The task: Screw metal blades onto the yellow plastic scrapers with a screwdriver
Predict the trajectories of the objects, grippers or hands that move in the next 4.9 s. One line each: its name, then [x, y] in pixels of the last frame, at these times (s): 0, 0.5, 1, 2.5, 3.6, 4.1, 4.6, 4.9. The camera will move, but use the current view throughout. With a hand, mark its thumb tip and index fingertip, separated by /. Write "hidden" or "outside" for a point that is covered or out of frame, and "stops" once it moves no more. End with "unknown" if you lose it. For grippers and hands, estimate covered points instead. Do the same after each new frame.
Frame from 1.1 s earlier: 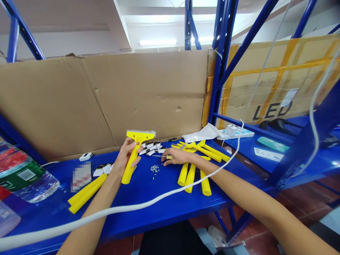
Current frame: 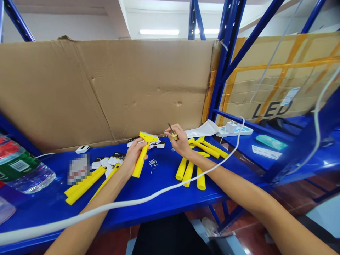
small yellow-handled screwdriver: [173, 133] [164, 142] [163, 143] [165, 138] [156, 168] [157, 165] [163, 145] [176, 129]
left hand: [148, 142]/[145, 138] [153, 144]/[149, 140] [153, 147]/[151, 142] [153, 147]/[153, 140] [146, 143]/[142, 140] [146, 143]/[143, 140] [148, 144]/[146, 140] [154, 148]/[153, 142]
right hand: [166, 133]/[166, 133] [159, 142]/[160, 143] [160, 144]/[161, 144] [157, 145]/[163, 145] [153, 175]/[151, 175] [156, 172]/[155, 173] [155, 146]/[154, 145] [164, 130]/[163, 130]

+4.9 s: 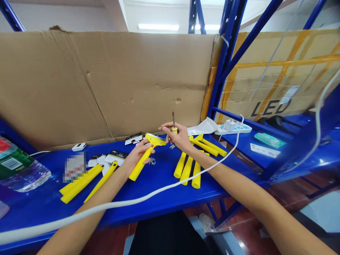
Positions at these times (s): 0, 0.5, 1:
yellow plastic scraper with metal blade: [146, 154] [149, 158] [150, 160]
small yellow-handled screwdriver: [174, 127] [162, 137] [163, 137]
left hand: [152, 145]/[151, 140] [157, 149]/[155, 145] [158, 151]/[156, 146]
right hand: [162, 127]/[161, 128] [154, 145]/[156, 143] [155, 147]/[158, 144]

